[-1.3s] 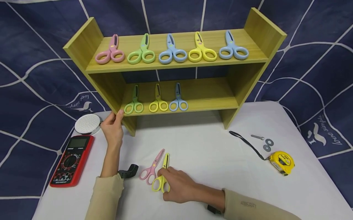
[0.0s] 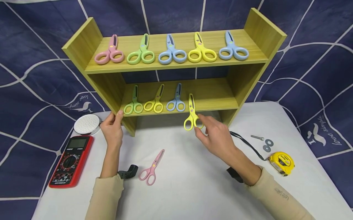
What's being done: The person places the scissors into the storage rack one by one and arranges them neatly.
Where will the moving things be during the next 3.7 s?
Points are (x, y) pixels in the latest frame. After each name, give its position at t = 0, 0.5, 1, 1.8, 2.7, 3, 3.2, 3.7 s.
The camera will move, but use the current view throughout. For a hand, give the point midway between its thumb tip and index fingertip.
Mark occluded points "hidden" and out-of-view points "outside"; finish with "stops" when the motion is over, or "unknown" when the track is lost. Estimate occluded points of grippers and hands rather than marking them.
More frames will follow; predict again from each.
small yellow scissors: (192, 114) (196, 100) stops
small pink scissors: (153, 168) (153, 168) (153, 168) (152, 167) (176, 165) (195, 153) (206, 141) (217, 118)
right hand: (195, 122) (199, 106) (187, 122) (146, 183) (174, 179) (193, 167) (204, 154) (219, 124)

